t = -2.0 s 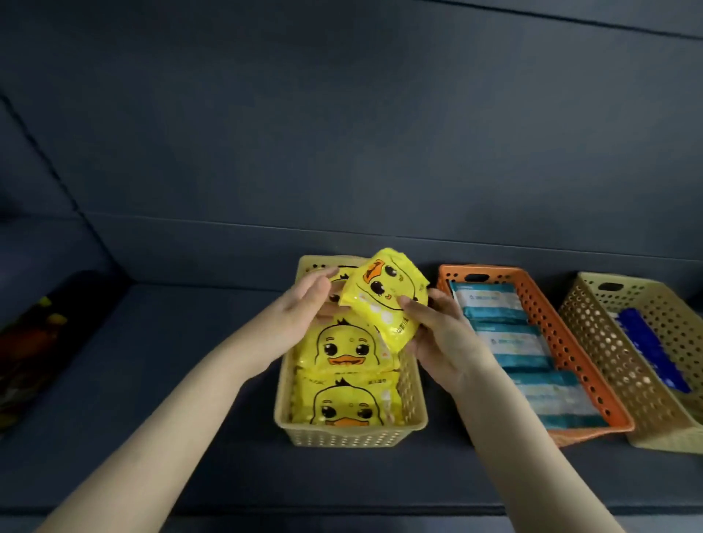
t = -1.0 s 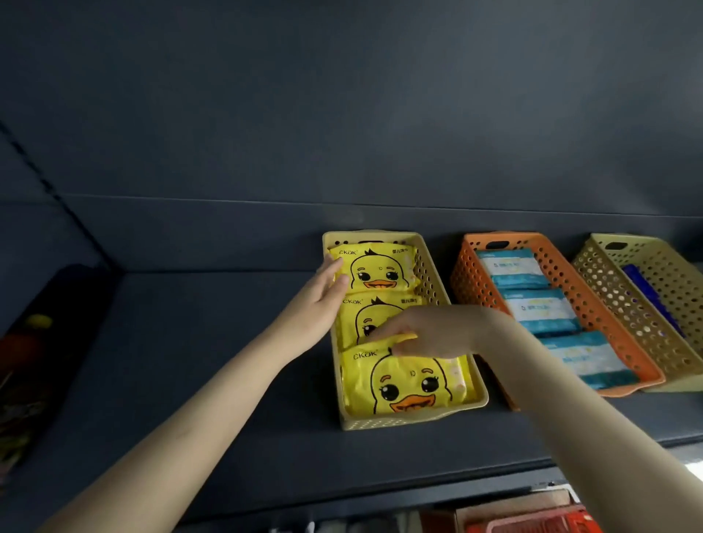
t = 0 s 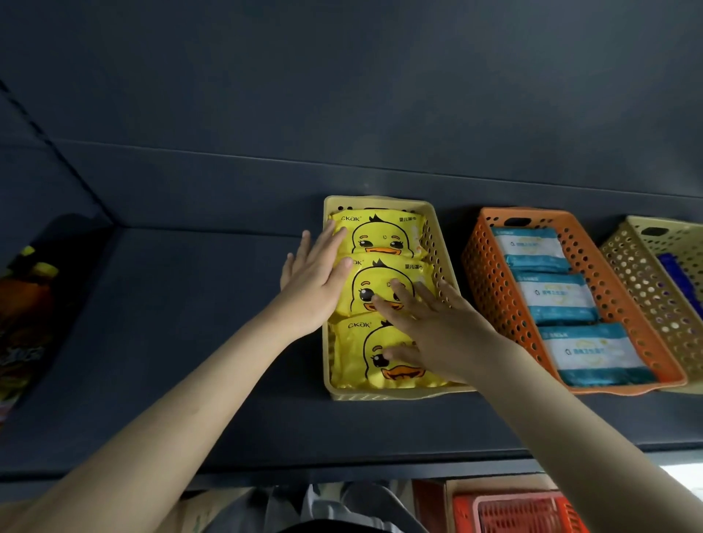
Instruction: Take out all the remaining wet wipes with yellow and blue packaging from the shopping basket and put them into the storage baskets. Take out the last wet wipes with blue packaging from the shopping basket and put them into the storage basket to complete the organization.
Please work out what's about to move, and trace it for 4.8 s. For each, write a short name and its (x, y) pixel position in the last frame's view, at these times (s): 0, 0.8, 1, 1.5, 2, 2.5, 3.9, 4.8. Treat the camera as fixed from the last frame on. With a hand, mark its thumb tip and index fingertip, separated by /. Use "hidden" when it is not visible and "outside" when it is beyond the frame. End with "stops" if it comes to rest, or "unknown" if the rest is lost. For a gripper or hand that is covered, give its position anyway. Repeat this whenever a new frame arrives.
left hand: (347, 255)/(346, 222) (448, 273)/(452, 250) (615, 380)/(617, 358) outside outside outside outside outside/(675, 353)
right hand: (383, 348)/(374, 290) (556, 333)/(556, 298) outside outside outside outside outside outside

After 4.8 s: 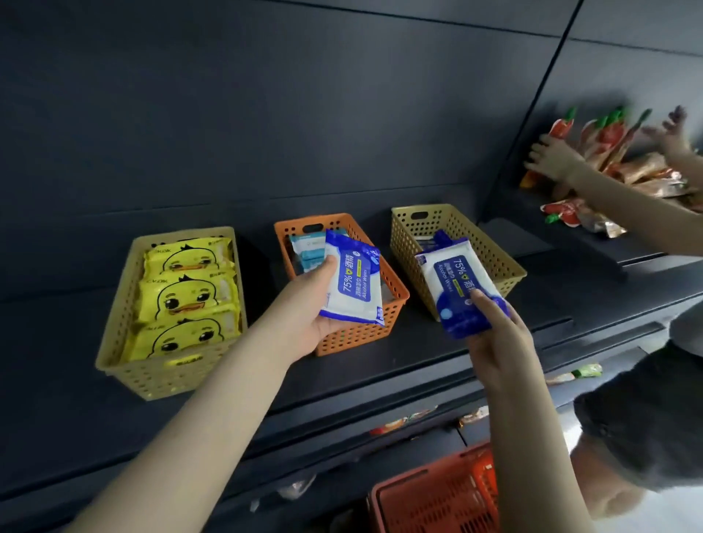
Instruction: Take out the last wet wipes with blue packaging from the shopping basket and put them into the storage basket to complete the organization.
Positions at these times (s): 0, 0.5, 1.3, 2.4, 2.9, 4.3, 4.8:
blue and white alcohol wipes pack: (461, 288) (462, 221) (427, 238) (431, 242) stops
blue and white alcohol wipes pack: (354, 279) (385, 221) (395, 220) (448, 253) (441, 258) (449, 269) (449, 269)
left hand: (339, 256)/(342, 265) (382, 217)/(377, 213) (383, 220)/(379, 220) (419, 237)/(410, 214) (413, 237)/(402, 213) (350, 324)/(364, 323) outside
right hand: (473, 292)/(476, 288) (470, 207)/(473, 212) (425, 246)/(424, 234) (451, 261)/(457, 258) (452, 243)/(462, 246) (466, 353)/(461, 343) outside

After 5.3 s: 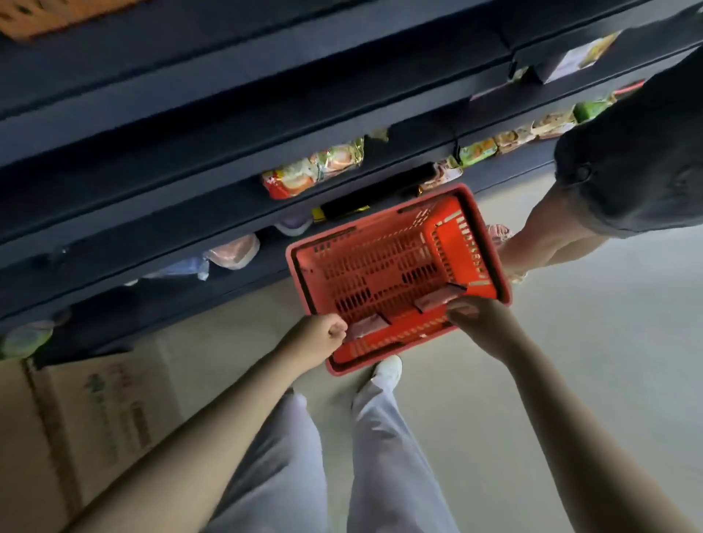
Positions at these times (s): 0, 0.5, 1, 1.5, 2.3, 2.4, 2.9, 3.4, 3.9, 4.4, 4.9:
blue and white alcohol wipes pack: (438, 298) (429, 298) (427, 305) (433, 305) (442, 195) (382, 150) outside outside outside outside outside
blue and white alcohol wipes pack: (366, 327) (369, 324) (365, 327) (371, 328) (238, 253) (131, 228) hidden outside outside outside outside
left hand: (341, 333)/(346, 332) (369, 319)/(366, 313) (382, 318)/(369, 330) (382, 318)/(375, 316) (261, 175)/(264, 204) (130, 130)/(195, 157) unknown
right hand: (455, 318)/(446, 317) (428, 295)/(423, 287) (417, 297)/(417, 288) (424, 308)/(416, 286) (412, 159)/(411, 165) (317, 104)/(345, 117) unknown

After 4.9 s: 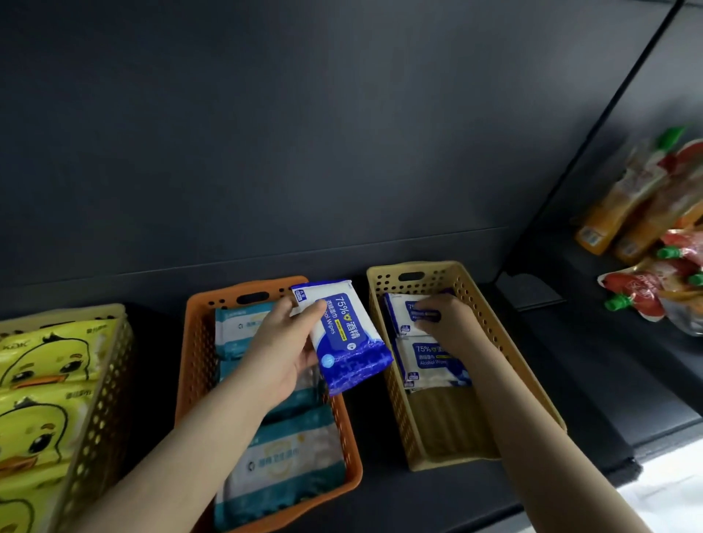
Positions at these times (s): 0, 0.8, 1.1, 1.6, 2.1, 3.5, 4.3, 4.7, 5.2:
blue and white alcohol wipes pack: (342, 335) (372, 306) (451, 348) (437, 352) (425, 348) stops
left hand: (324, 301)/(322, 298) (340, 289)/(334, 297) (392, 340)/(380, 292) (404, 355)/(383, 300) (185, 315)/(183, 272) outside outside outside outside
right hand: (417, 320)/(415, 303) (421, 301)/(407, 307) (459, 318)/(449, 312) (435, 358)/(426, 338) (294, 300)/(292, 267) outside/(32, 350) outside/(9, 349) outside/(10, 346) outside

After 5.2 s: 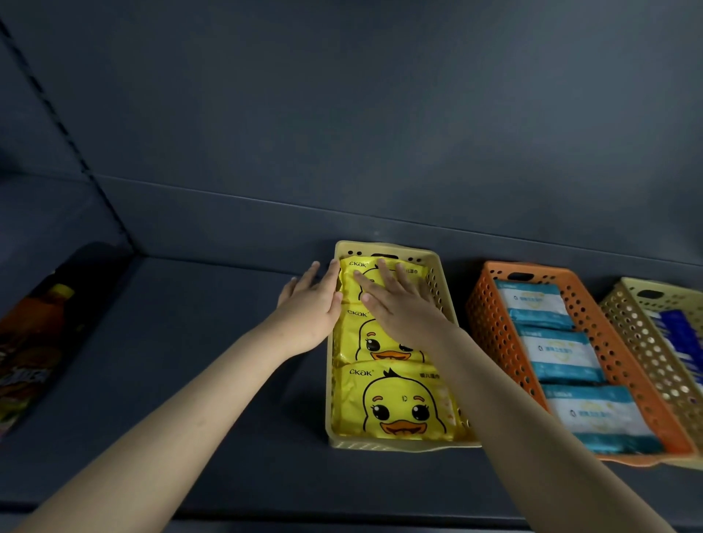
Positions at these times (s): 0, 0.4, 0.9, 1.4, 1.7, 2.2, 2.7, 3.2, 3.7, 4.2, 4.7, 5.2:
left hand: (338, 290)/(334, 256) (338, 290)/(333, 256) (348, 298)/(334, 264) (345, 313)/(332, 277) (342, 312)/(331, 276) (376, 297)/(360, 255) (539, 353)/(513, 298) (532, 350)/(514, 296) (533, 348)/(514, 296) (536, 349)/(513, 297) (537, 350)/(514, 297) (697, 357)/(664, 307)
right hand: (365, 294)/(357, 268) (367, 297)/(362, 268) (366, 329)/(364, 292) (351, 381)/(349, 329) (355, 401)/(352, 335) (474, 328)/(467, 281) (523, 325)/(523, 293) (548, 358)/(540, 322) (557, 363)/(551, 322) (574, 419)/(557, 389) (618, 379)/(610, 356) outside/(701, 319)

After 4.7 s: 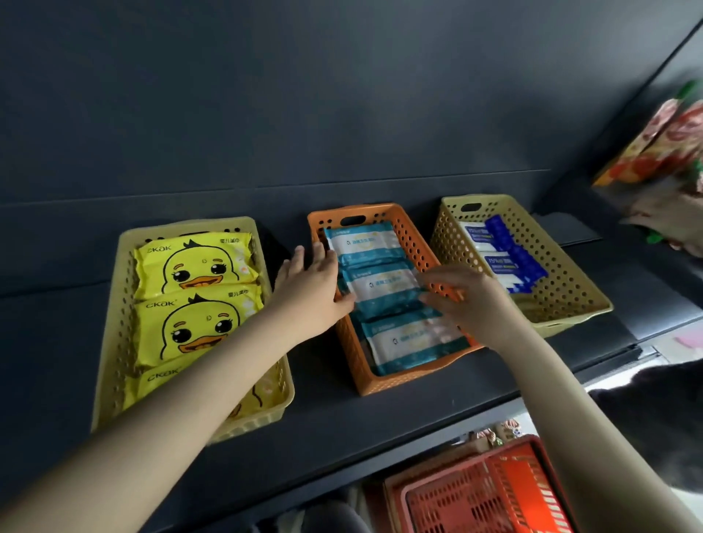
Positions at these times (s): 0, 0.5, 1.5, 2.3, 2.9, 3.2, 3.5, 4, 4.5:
left hand: (355, 289)/(332, 243) (486, 254)/(463, 216) (496, 270)/(471, 221) (494, 270)/(470, 222) stops
right hand: (422, 295)/(416, 275) (503, 240)/(499, 219) (486, 263)/(490, 249) (466, 277)/(483, 243) (474, 271)/(459, 275) (479, 273)/(462, 277) (482, 253)/(464, 253) (459, 246)/(448, 255) (473, 268)/(459, 272)

